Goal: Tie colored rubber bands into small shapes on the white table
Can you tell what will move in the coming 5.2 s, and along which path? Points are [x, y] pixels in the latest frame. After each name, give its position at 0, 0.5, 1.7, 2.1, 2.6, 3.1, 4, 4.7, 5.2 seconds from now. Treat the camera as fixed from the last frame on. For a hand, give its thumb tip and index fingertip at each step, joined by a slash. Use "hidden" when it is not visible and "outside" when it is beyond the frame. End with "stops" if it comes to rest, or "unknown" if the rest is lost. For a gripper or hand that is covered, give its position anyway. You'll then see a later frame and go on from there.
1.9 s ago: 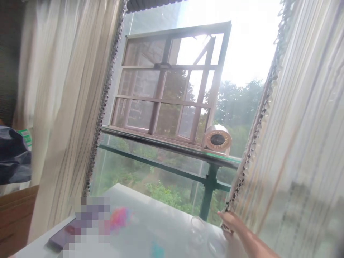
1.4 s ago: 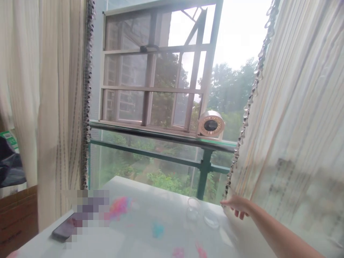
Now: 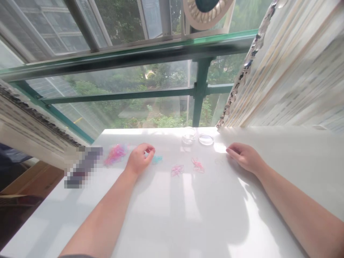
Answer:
small pink rubber band: hidden hidden [131, 162] [189, 177] [196, 179] [197, 176] [192, 172] [193, 176] [193, 176]
left hand: [153, 151]/[154, 152] [111, 160]/[114, 154] [131, 162]/[131, 164] [185, 176]/[186, 178] [193, 179]/[195, 179] [193, 178]/[194, 178] [187, 176]/[190, 173] [188, 177]/[190, 178] [187, 178]/[191, 178]
right hand: [228, 151]/[230, 155] [211, 174]/[214, 177] [198, 191]/[204, 198] [199, 186]/[196, 182] [201, 181]/[199, 184] [200, 178]/[201, 182] [197, 177]/[196, 179] [197, 178]/[198, 181] [198, 179]/[197, 182]

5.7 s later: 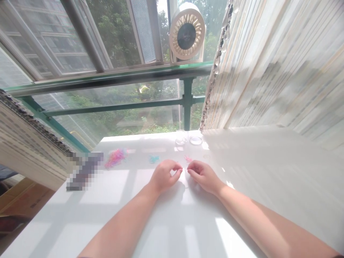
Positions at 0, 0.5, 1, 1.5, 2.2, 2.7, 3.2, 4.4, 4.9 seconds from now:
small pink rubber band: [185, 169] [185, 169] [185, 169] [176, 165] [173, 163] [174, 166] hidden hidden hidden
left hand: [180, 171]/[182, 171] [180, 171]/[182, 172] [180, 171]/[182, 172] [174, 167]/[175, 165] [171, 164]/[172, 165] [173, 167]/[174, 167] [169, 162]/[172, 160] [128, 160]/[129, 157] [131, 160]/[131, 162]
right hand: [189, 171]/[189, 174] [190, 171]/[189, 173] [190, 170]/[190, 173] [190, 170]/[189, 172] [190, 174]/[189, 176] [190, 175]/[189, 178] [190, 175]/[189, 178] [189, 175]/[190, 180] [188, 175]/[191, 181]

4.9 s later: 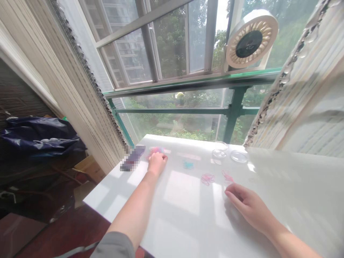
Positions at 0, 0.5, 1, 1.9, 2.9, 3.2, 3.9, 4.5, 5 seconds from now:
small blue rubber band: [166, 158] [189, 163] [228, 185] [226, 189] [224, 188] [224, 189] [224, 189] [225, 191] [225, 191]
left hand: [166, 158]/[166, 159] [188, 164]/[189, 166] [227, 185]/[228, 187] [224, 190]/[227, 188] [221, 186]/[221, 189] [221, 188]/[222, 191] [220, 188]/[221, 191] [222, 191]/[222, 193] [222, 192]/[221, 193]
right hand: [227, 193]/[228, 200] [227, 193]/[226, 194] [229, 190]/[226, 186] [227, 191]/[227, 195] stops

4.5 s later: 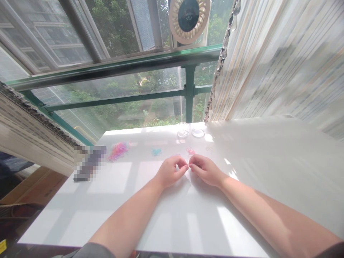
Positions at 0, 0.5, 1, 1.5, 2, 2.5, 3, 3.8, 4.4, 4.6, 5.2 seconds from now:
small blue rubber band: [189, 166] [189, 166] [188, 166] [188, 166] [188, 166] [188, 165] [188, 166] [188, 166] [188, 166] [188, 165] [151, 148]
left hand: [186, 167]/[187, 169] [186, 167]/[186, 169] [185, 166]/[186, 168] [185, 166]/[185, 168] [186, 166]/[187, 167] [185, 165]/[186, 168] [185, 166]/[186, 167] [185, 167]/[187, 167] [185, 166]/[186, 168] [185, 166]/[186, 167] [150, 150]/[152, 149]

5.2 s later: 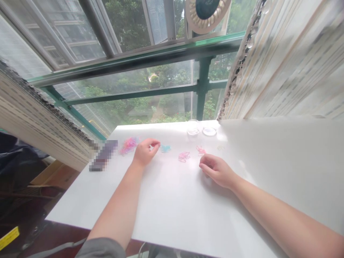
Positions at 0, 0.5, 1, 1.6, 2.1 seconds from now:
left hand: [159, 145]/[161, 145] [160, 148]/[161, 148] [162, 148]/[164, 146] [118, 148]/[119, 144] [143, 153]/[140, 149]

